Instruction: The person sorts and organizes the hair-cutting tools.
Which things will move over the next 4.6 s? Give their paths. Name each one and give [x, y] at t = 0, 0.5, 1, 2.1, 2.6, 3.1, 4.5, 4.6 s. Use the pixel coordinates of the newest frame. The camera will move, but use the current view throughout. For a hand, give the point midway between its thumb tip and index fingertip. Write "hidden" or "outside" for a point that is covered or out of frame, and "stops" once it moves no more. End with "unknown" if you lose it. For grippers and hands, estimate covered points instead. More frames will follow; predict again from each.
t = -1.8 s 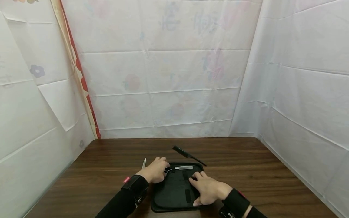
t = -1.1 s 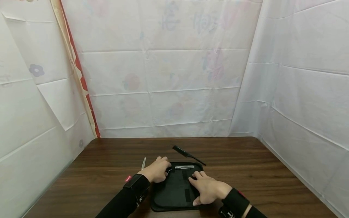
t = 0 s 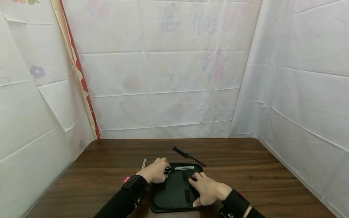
left hand: [164, 174] [162, 173] [162, 173] [163, 173] [164, 173] [164, 173] [159, 171] [157, 170]

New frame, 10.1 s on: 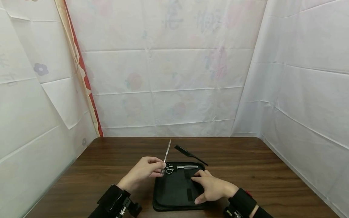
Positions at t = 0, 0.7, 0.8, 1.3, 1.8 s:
silver straight hair scissors: [165, 160] [173, 160] [173, 160] [176, 161] [178, 162]
left hand: [160, 165] [166, 167] [166, 168] [168, 170] [171, 171]
right hand: [188, 191] [187, 186] [187, 186] [185, 180] [185, 163]

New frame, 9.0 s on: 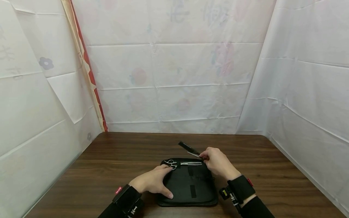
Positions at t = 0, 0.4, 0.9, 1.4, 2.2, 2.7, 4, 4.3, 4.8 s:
silver straight hair scissors: [202, 158] [201, 160] [203, 163] [204, 165] [206, 168] [206, 169] [205, 169] [205, 170] [203, 171]
right hand: [198, 160] [199, 163] [201, 164] [203, 167] [205, 169] [205, 171] [202, 171] stops

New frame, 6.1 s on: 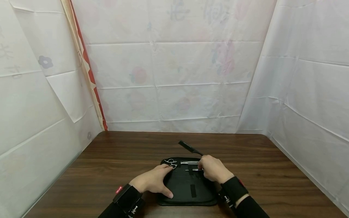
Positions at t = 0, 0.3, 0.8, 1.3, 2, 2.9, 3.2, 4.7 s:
silver straight hair scissors: [201, 170] [201, 170] [201, 170] [201, 170] [199, 170] [197, 171] [197, 170] [187, 171]
right hand: [198, 171] [198, 171] [198, 171] [197, 171] [196, 172] [194, 172] [194, 171] [191, 172]

